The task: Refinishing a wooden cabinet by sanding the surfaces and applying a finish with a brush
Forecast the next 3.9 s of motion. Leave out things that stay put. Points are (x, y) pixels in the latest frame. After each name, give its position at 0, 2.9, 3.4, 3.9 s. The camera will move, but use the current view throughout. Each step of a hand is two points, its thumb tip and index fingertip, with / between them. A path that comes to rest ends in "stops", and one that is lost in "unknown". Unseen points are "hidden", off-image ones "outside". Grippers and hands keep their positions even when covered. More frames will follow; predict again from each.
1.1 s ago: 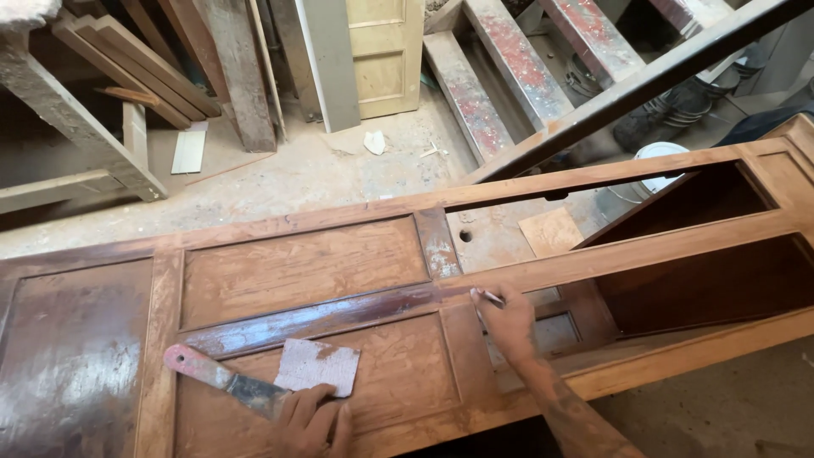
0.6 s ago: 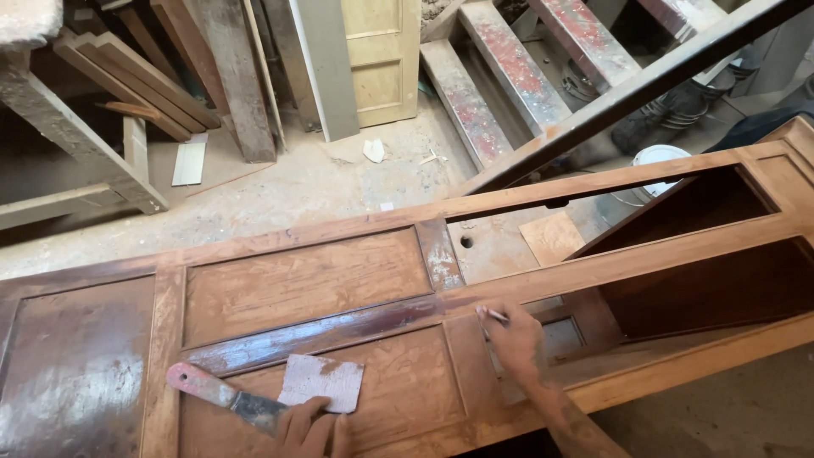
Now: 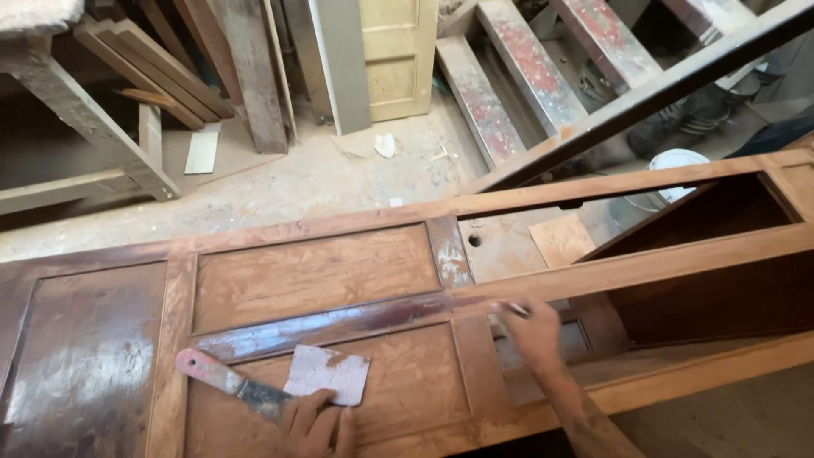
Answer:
folded pale sandpaper: (511, 309) (612, 309) (516, 330) (623, 285)
right hand: (496, 307)/(502, 308) (605, 288)/(614, 296) (514, 304)/(525, 309) (601, 302)/(611, 269)

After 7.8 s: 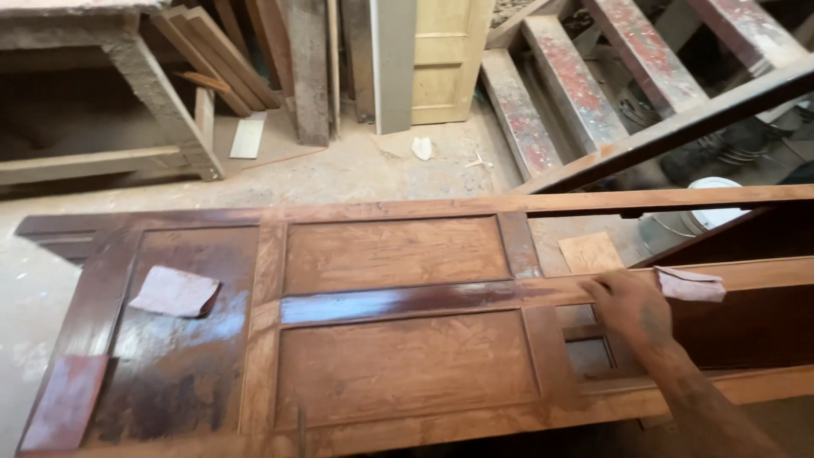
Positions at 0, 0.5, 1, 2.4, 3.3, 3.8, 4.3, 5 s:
red-handled putty knife: hidden hidden (261, 457) (502, 286) (437, 277) (462, 285) (551, 275) (438, 286)
right hand: (582, 283)/(592, 282) (388, 319)/(411, 311) (283, 331)/(298, 349) (510, 294)/(502, 275) (406, 290)/(415, 314) (428, 292)/(435, 326) (511, 280)/(542, 292) (420, 295)/(425, 307)

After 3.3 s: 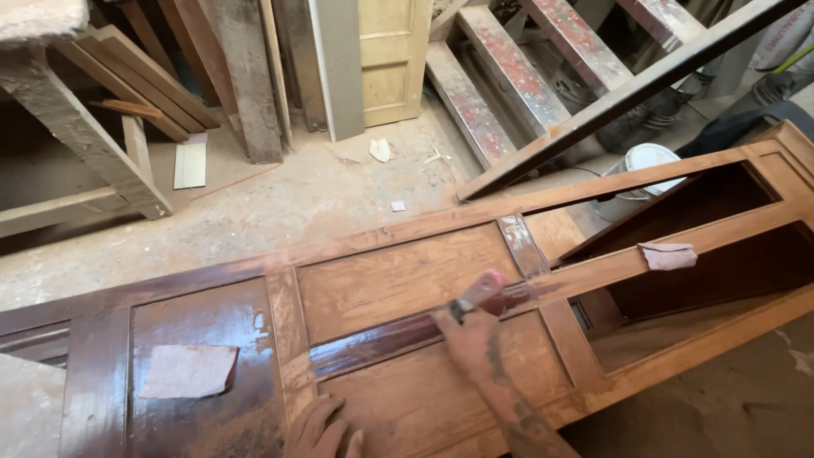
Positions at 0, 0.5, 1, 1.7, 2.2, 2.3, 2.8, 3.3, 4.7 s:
red-handled putty knife: (472, 296) (499, 301) (573, 275) (466, 303) (498, 296) (419, 316) (512, 287) (590, 259) (426, 321)
left hand: (361, 427)/(349, 417) (362, 430)/(350, 433) (358, 427)/(348, 432) (356, 422)/(348, 432) (353, 430)/(349, 437) (353, 432)/(350, 441) (355, 423)/(351, 430) (352, 427)/(348, 435) outside
right hand: (436, 312)/(448, 333) (458, 310)/(468, 340) (531, 282)/(559, 287) (445, 312)/(450, 322) (508, 285)/(511, 287) (426, 312)/(429, 318) (524, 292)/(516, 282) (546, 279)/(555, 296) (426, 315)/(423, 328)

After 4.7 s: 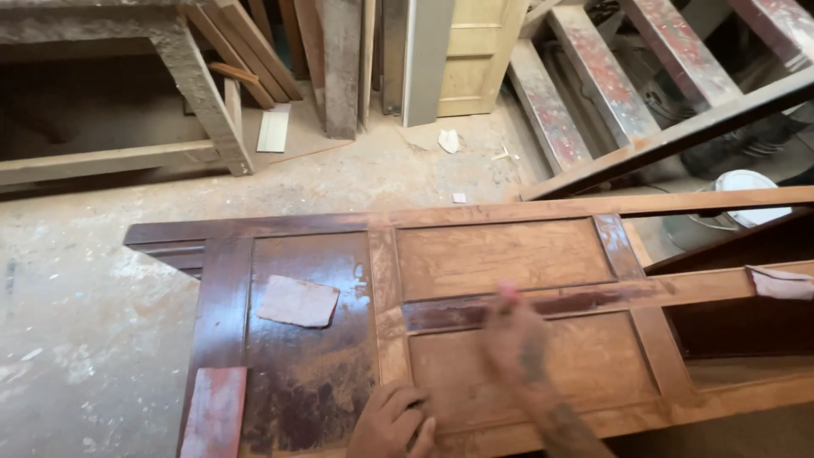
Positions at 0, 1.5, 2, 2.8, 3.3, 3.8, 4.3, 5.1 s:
red-handled putty knife: (506, 300) (480, 287) (440, 291) (558, 284) (446, 289) (381, 304) (544, 291) (435, 293)
right hand: (509, 294)/(501, 307) (469, 286)/(469, 307) (430, 302)/(447, 313) (516, 293)/(523, 314) (437, 284)/(431, 326) (408, 295)/(396, 309) (506, 300)/(514, 321) (410, 312)/(421, 339)

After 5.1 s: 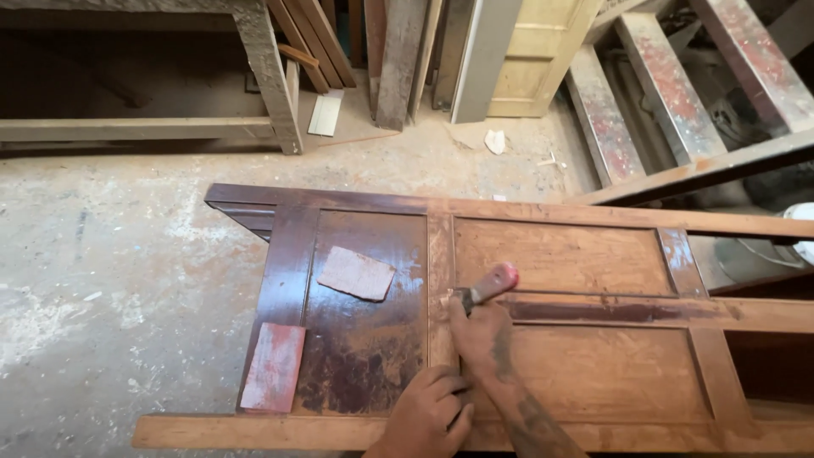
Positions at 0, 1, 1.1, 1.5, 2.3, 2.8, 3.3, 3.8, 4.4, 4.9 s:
red-handled putty knife: (486, 286) (497, 284) (517, 278) (490, 286) (612, 287) outside (636, 303) (497, 286) (677, 295) (524, 275)
left hand: (474, 408)/(465, 406) (476, 406)/(461, 413) (475, 406)/(461, 409) (475, 404)/(461, 407) (493, 351)/(488, 343) (630, 364)/(619, 347) (488, 377)/(474, 369) (482, 396)/(473, 391) (479, 384)/(474, 396) (482, 386)/(478, 401)
right hand: (459, 301)/(467, 329) (468, 296)/(476, 326) (487, 292)/(493, 319) (473, 295)/(478, 320) (585, 295)/(586, 314) (770, 309)/(763, 337) (586, 314)/(585, 317) (464, 309)/(464, 315) (626, 312)/(634, 319) (503, 296)/(525, 299)

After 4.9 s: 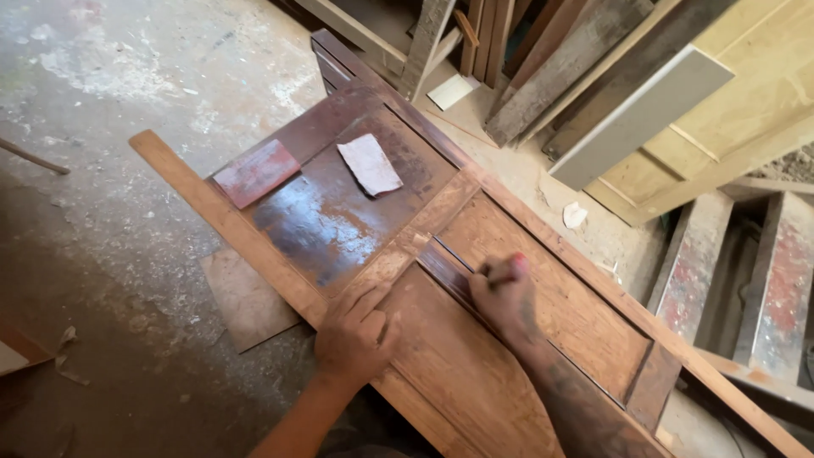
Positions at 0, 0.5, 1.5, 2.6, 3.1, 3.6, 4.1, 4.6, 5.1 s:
red-handled putty knife: (504, 271) (537, 321) (599, 366) (550, 337) (556, 353) (640, 427) (639, 427) (502, 300) (588, 374)
right hand: (473, 276)/(489, 290) (507, 321)/(502, 327) (541, 351)/(537, 359) (530, 329)/(525, 340) (537, 345)/(542, 369) (596, 402)/(588, 404) (582, 384)/(572, 388) (486, 299)/(482, 308) (553, 355)/(547, 362)

